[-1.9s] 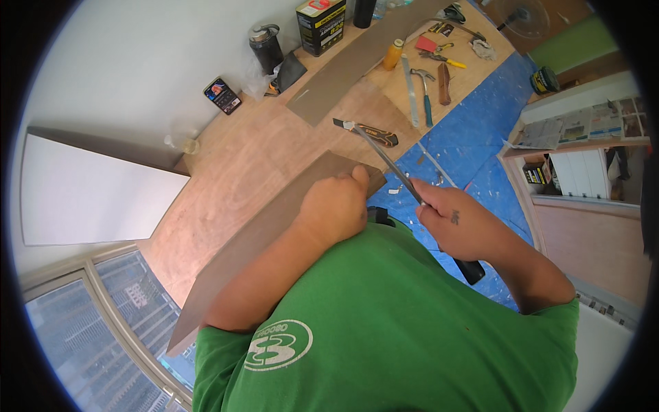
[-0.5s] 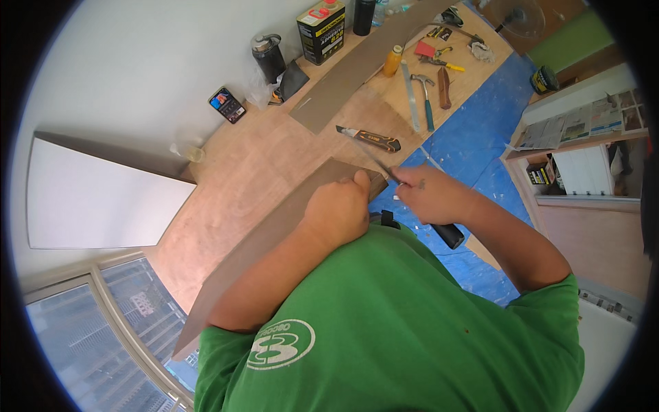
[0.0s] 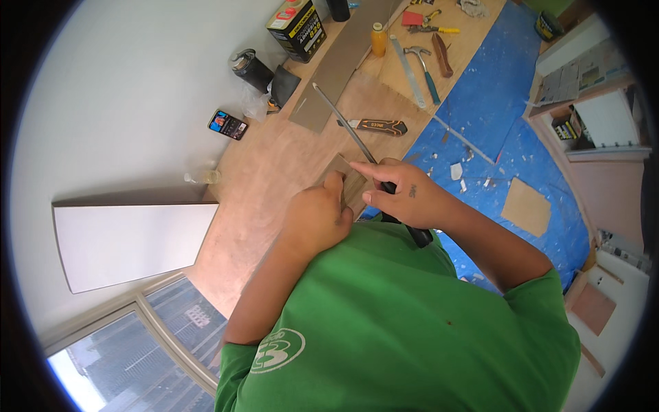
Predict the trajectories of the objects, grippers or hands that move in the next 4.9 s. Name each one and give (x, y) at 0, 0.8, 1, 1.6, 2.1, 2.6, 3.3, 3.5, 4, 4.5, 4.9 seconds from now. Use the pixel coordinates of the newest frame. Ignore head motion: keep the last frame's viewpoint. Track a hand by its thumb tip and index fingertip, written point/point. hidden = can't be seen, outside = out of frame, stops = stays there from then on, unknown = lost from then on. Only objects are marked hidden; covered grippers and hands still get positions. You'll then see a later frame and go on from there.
white board with wood-grain edging: (293, 227) (268, 249) (260, 262) (258, 260) (257, 260) (261, 262) (261, 265) (262, 263) (267, 259) (266, 264) (270, 255)
long metal file with black handle: (371, 160) (359, 131) (354, 130) (378, 132) (379, 149) (377, 183) (381, 211) (378, 199) (382, 201) (417, 172) (428, 191)
left hand: (344, 210)/(336, 180) (338, 208)/(333, 175) (342, 208)/(336, 176) (349, 199)/(368, 172) (346, 196)/(361, 167) (347, 200)/(342, 168) (354, 204)/(347, 178) (355, 205)/(349, 180) (359, 205)/(349, 186) (355, 199)/(362, 168) (348, 189)/(363, 160)
right hand: (370, 199)/(354, 165) (360, 168)/(363, 167) (364, 168)/(366, 167) (391, 155)/(382, 130) (394, 167)/(381, 144) (403, 195)/(387, 165) (402, 210)/(391, 185) (393, 195)/(393, 185) (404, 196)/(393, 184) (420, 167)/(413, 170) (431, 189)/(426, 187)

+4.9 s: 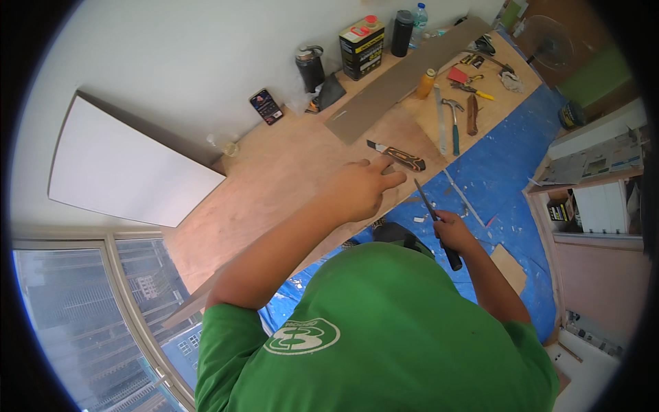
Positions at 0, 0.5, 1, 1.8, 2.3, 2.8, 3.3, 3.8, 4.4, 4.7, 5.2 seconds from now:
white board with wood-grain edging: (283, 232) (288, 219) (310, 187) (295, 184) (288, 181) (286, 177) (279, 176) (267, 185) (268, 191) (264, 193) (262, 198)
long metal file with black handle: (437, 219) (472, 141) (475, 115) (428, 115) (425, 117) (424, 109) (422, 85) stops
left hand: (376, 194)/(397, 174) (380, 182)/(379, 162) (369, 154)/(362, 148) (360, 150)/(355, 148) (358, 150)/(350, 143) (356, 145)/(346, 139) (323, 125)/(318, 107) (312, 113)/(313, 98) (326, 114)/(321, 102) (341, 114)/(332, 108) (356, 129)/(346, 124)
right hand: (435, 223)/(430, 220) (443, 164)/(442, 162) (455, 145)/(456, 145) (419, 148)/(421, 140) (416, 149)/(420, 140) (413, 138)/(417, 133) (395, 138)/(389, 140) (368, 135)/(341, 118) (382, 148)/(369, 144) (377, 130)/(382, 133) (379, 127)/(384, 133)

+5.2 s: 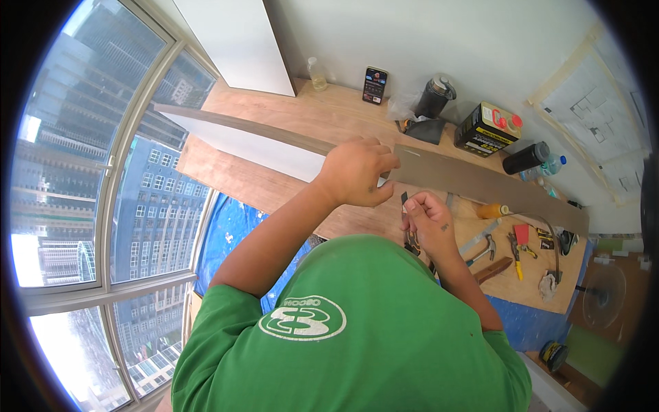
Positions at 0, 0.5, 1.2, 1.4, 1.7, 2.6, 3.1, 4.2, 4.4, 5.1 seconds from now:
white board with wood-grain edging: (273, 147) (269, 151) (249, 152) (252, 156) (246, 145) (268, 156) (282, 143) (265, 162) (264, 183) (262, 193)
left hand: (389, 182)/(389, 170) (398, 180)/(391, 172) (316, 153)/(302, 141) (286, 147)/(272, 132) (212, 117)/(211, 108) (177, 133)/(191, 125) (188, 120)/(202, 121) (201, 121)/(193, 130) (198, 136)/(189, 144) (196, 135)/(187, 138)
right hand: (407, 200)/(406, 209) (407, 205)/(404, 207) (386, 191)/(393, 165) (371, 186)/(380, 156) (375, 184)/(388, 162) (378, 221)/(420, 200) (379, 190)/(401, 175) (369, 167)/(386, 179) (362, 189)/(384, 200) (358, 209)/(370, 222)

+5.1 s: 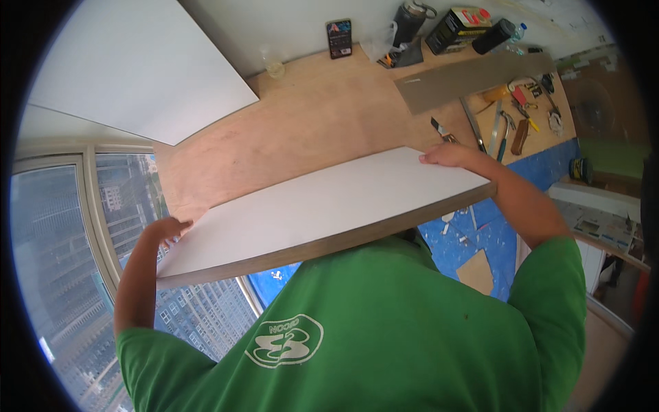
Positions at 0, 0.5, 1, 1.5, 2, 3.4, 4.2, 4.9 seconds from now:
white board with wood-grain edging: (324, 214) (327, 201) (342, 181) (327, 165) (354, 175) (347, 164) stops
orange and black utility knife: (446, 135) (446, 135) (446, 135) (446, 138) (453, 141) (378, 149) (377, 149) (427, 138)
left hand: (193, 220)/(184, 232) (296, 242)/(291, 214) (280, 206)/(254, 187) (249, 146)/(235, 156) (306, 189)/(267, 178) (263, 146)/(256, 152) stops
right hand: (419, 160)/(427, 163) (420, 146)/(428, 152) (454, 149)/(457, 153) (446, 155)/(450, 140) (449, 152)/(446, 146) (379, 153)/(383, 155) (379, 152)/(385, 154) (431, 142)/(436, 146)

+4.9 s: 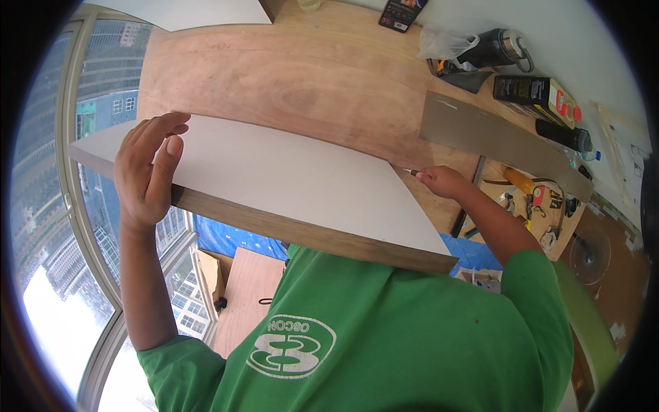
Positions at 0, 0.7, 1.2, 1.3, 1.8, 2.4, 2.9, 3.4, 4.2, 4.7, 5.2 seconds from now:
white board with wood-grain edging: (273, 185) (247, 178) (240, 173) (241, 173) (248, 184) (242, 174) (242, 175) (262, 180) (272, 181) (276, 184) (283, 183)
orange and black utility knife: (416, 173) (297, 135) (320, 140) (344, 148) (418, 171) (288, 133) (353, 151) (373, 156) (378, 160) (414, 173) (402, 162)
left hand: (177, 137)/(180, 119) (189, 150)/(184, 129) (186, 154)/(183, 132) (188, 155)/(182, 131) (186, 151)/(181, 128) (189, 154)/(182, 130) (191, 154)/(184, 128) (199, 155)/(191, 130) (195, 149)/(188, 133) (195, 148)/(186, 133) (198, 145)/(190, 128)
right hand: (419, 176)/(423, 180) (300, 135)/(309, 140) (324, 142)/(330, 144) (349, 149)/(354, 151) (420, 173)/(429, 180) (292, 133)/(302, 138) (357, 152)/(363, 156) (374, 158)/(381, 165) (380, 161)/(387, 166) (414, 175)/(421, 181) (403, 165)/(409, 172)

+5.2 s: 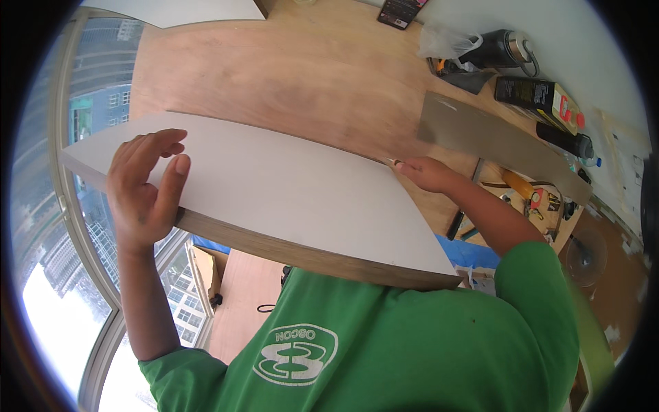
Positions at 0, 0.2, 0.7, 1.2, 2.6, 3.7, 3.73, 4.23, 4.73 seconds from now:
white board with wood-grain edging: (273, 194) (269, 195) (259, 215) (222, 217) (177, 153) (177, 155) (177, 155) (178, 154) (173, 163)
orange and black utility knife: (398, 164) (384, 154) (437, 164) (470, 169) (276, 133) (344, 154) (347, 154) (295, 131) (235, 124)
left hand: (182, 156)/(175, 138) (184, 160)/(177, 140) (190, 184)/(182, 166) (206, 249)/(205, 214) (215, 240)/(234, 195) (211, 238)/(233, 192) (211, 237)/(232, 192) (213, 238)/(234, 196) (215, 242)/(239, 203)
right hand: (399, 167)/(405, 173) (381, 157)/(387, 161) (436, 165)/(433, 178) (465, 158)/(462, 170) (276, 132)/(291, 140) (342, 152)/(357, 160) (346, 153)/(361, 161) (293, 129)/(310, 138) (234, 123)/(250, 130)

